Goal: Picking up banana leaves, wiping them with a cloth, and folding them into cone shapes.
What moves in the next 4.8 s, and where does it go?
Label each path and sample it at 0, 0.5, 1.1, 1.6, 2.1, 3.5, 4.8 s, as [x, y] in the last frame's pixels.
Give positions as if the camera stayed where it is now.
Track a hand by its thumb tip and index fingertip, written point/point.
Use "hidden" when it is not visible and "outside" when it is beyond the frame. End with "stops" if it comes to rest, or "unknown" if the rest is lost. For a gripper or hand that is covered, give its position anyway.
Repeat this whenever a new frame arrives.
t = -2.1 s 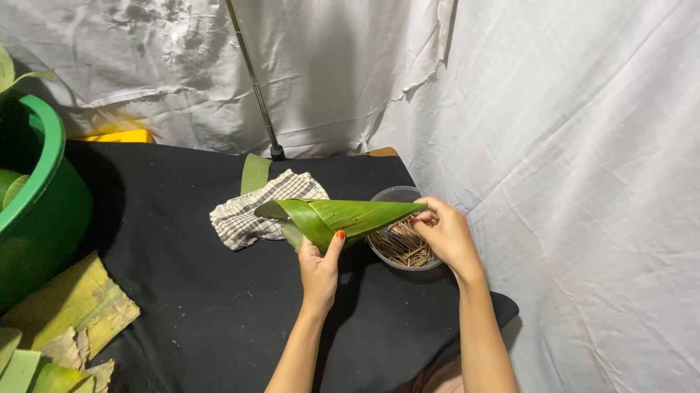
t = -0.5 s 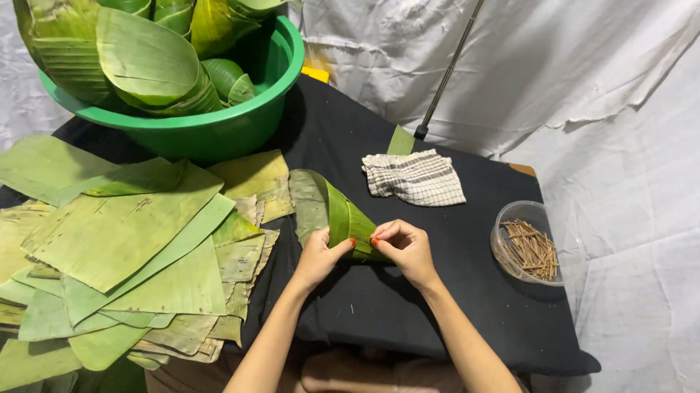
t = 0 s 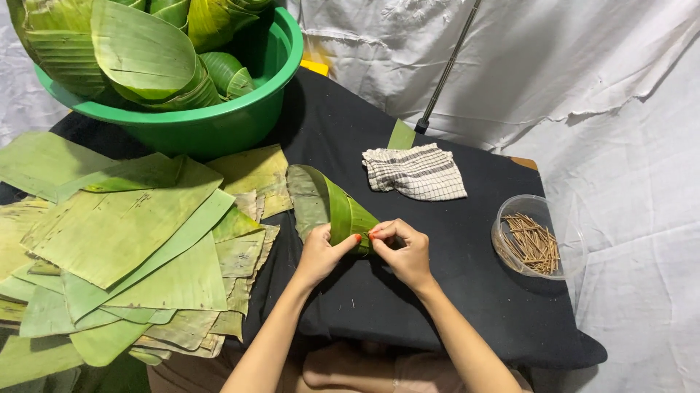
rolled banana leaf cone: [335, 214] [334, 215] [334, 216] [334, 217] [333, 215] [380, 182] [348, 186]
left hand: [361, 238]/[358, 236] [359, 241]/[357, 238] [359, 244]/[354, 241] [357, 243]/[355, 243] [355, 239]/[356, 239] [367, 194]/[296, 167] [339, 193]/[339, 177]
right hand: [371, 240]/[373, 240] [370, 238]/[369, 244] [378, 228]/[376, 226] [376, 231]/[372, 230] [376, 231]/[373, 230] [397, 220]/[399, 195] [393, 227]/[391, 203]

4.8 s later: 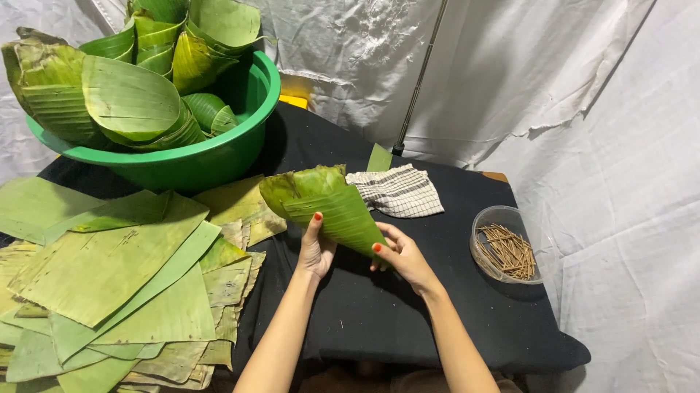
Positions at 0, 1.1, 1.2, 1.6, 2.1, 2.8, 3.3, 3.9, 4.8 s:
rolled banana leaf cone: [328, 210] [332, 204] [332, 204] [341, 198] [340, 205] [336, 203] [340, 207] [376, 203] [364, 197]
left hand: [320, 217]/[320, 202] [327, 218]/[320, 197] [327, 216]/[315, 193] [330, 217]/[324, 197] [334, 220]/[328, 203] [336, 217]/[325, 195] [308, 209]/[301, 194] [342, 219]/[329, 200] [332, 213]/[330, 204]
right hand: [372, 245]/[370, 222] [376, 236]/[369, 226] [369, 245]/[373, 218] [380, 230]/[367, 228] [384, 224]/[373, 238] [371, 240]/[371, 221] [392, 224]/[382, 219] [449, 213]/[438, 213] [436, 212]/[428, 220]

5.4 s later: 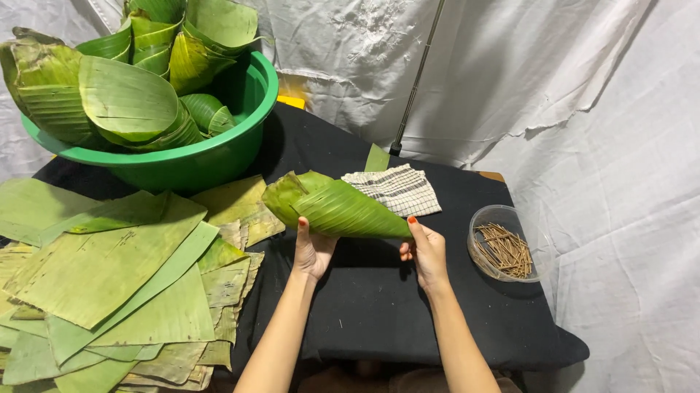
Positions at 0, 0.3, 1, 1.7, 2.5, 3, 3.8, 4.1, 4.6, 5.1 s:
rolled banana leaf cone: [337, 209] [336, 212] [348, 213] [361, 210] [366, 210] [347, 197] [153, 97] [67, 26] [63, 3] [125, 93]
stack of nested leaf cones: [136, 107] [136, 107] [136, 107] [136, 107] [136, 107] [136, 107] [136, 107] [136, 107] [136, 107] [143, 147]
left hand: [301, 217]/[316, 200] [301, 229]/[322, 204] [340, 216]/[313, 196] [356, 229]/[341, 202] [362, 232]/[347, 204] [341, 216]/[325, 188] [133, 138]/[102, 102] [48, 81]/outside [61, 75]/[14, 51] [89, 137]/[11, 113]
right hand: [411, 217]/[402, 230] [414, 217]/[406, 240] [372, 246]/[381, 214] [387, 234]/[377, 229] [385, 237]/[392, 210] [365, 225]/[372, 195] [172, 148]/[174, 104] [92, 91]/[88, 37] [85, 74]/[67, 16] [166, 127]/[166, 76]

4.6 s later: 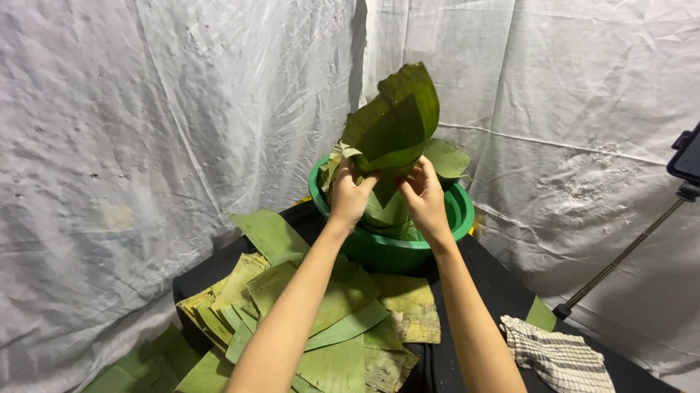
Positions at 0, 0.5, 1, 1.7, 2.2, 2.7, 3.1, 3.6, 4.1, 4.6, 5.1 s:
rolled banana leaf cone: [392, 131] [383, 184] [416, 146] [400, 134] [387, 135] [394, 136] stops
stack of nested leaf cones: [385, 210] [386, 225] [407, 199] [403, 174] [386, 174] stops
left hand: [381, 173]/[362, 152] [369, 211]/[339, 182] [398, 203]/[386, 169] [405, 152]/[381, 152] [395, 148]/[372, 156] [400, 151]/[378, 141] [359, 198]/[358, 179] [245, 283]/[241, 269] [273, 330]/[258, 310] [244, 320]/[249, 304] [257, 333]/[257, 320]
right hand: [397, 178]/[407, 146] [403, 217]/[418, 183] [411, 204]/[428, 175] [408, 173]/[422, 153] [392, 181]/[403, 163] [403, 174]/[421, 154] [414, 201]/[429, 174] [372, 310]/[377, 280] [375, 321]/[383, 313] [396, 321]/[396, 314] [404, 341]/[411, 318]

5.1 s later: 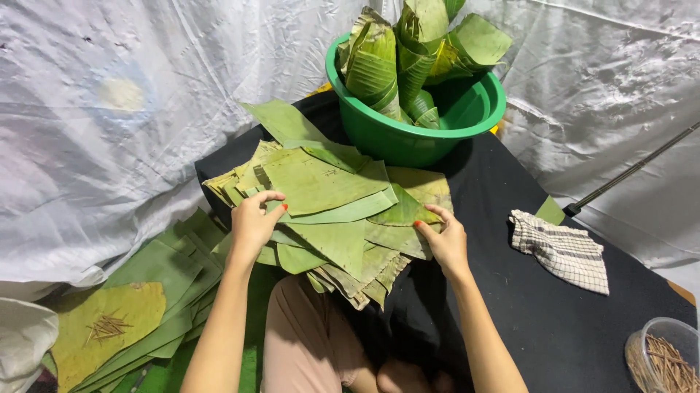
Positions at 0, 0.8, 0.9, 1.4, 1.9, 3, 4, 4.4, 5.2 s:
green banana leaf sheet with brown marks: [400, 225] [411, 224] [418, 222] [480, 216] [536, 185] [420, 178] [382, 223] [496, 271] [521, 322]
pale blue-green banana leaf piece: hidden hidden hidden [415, 203] [442, 200] [295, 223] stops
left hand: [283, 212]/[282, 201] [288, 226]/[289, 209] [287, 224]/[287, 206] [331, 216]/[328, 196] [388, 231]/[398, 223] [342, 194]/[348, 186] [327, 199]/[326, 183] [444, 233]/[446, 218] [477, 282]/[486, 268]
right hand: [419, 226]/[427, 207] [441, 213]/[438, 206] [455, 212]/[452, 205] [544, 207]/[542, 199] [612, 136]/[616, 117] [495, 132]/[492, 116] [445, 232]/[456, 215] [575, 294]/[594, 276] [575, 316]/[579, 303]

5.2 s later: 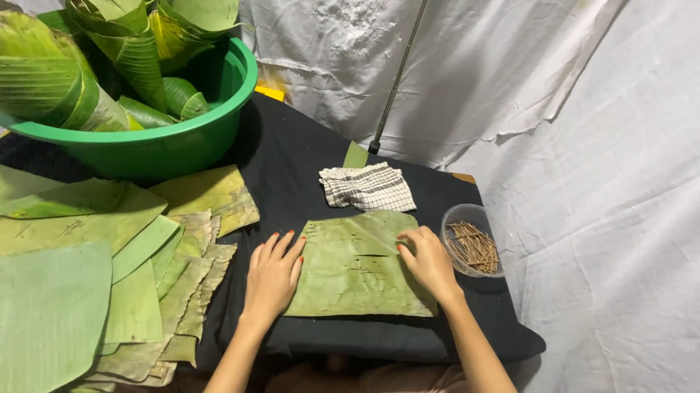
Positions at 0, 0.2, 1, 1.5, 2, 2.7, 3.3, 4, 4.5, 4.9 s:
checkered cloth: [369, 187] [362, 178] [333, 254] [395, 256] [395, 256] [387, 215] [381, 178] [388, 187] stops
green banana leaf sheet with brown marks: [359, 267] [354, 266] [363, 267] [352, 268] [352, 268] [352, 270] [354, 268] [385, 227] [351, 283] [351, 278]
left hand: [305, 257]/[308, 239] [302, 255]/[306, 236] [293, 262]/[294, 253] [302, 257]/[305, 236] [300, 257]/[305, 237] [304, 261]/[294, 236] [304, 260]/[290, 238] [294, 223]/[296, 218] [279, 271]/[294, 262] [302, 295]/[301, 254]
right hand: [393, 239]/[392, 226] [367, 211]/[368, 196] [316, 279]/[312, 245] [367, 252]/[377, 227] [369, 253]/[375, 226] [390, 219]/[388, 194] [381, 208]/[385, 188] [437, 245]/[475, 205] [426, 277]/[406, 261] [367, 208]/[382, 173]

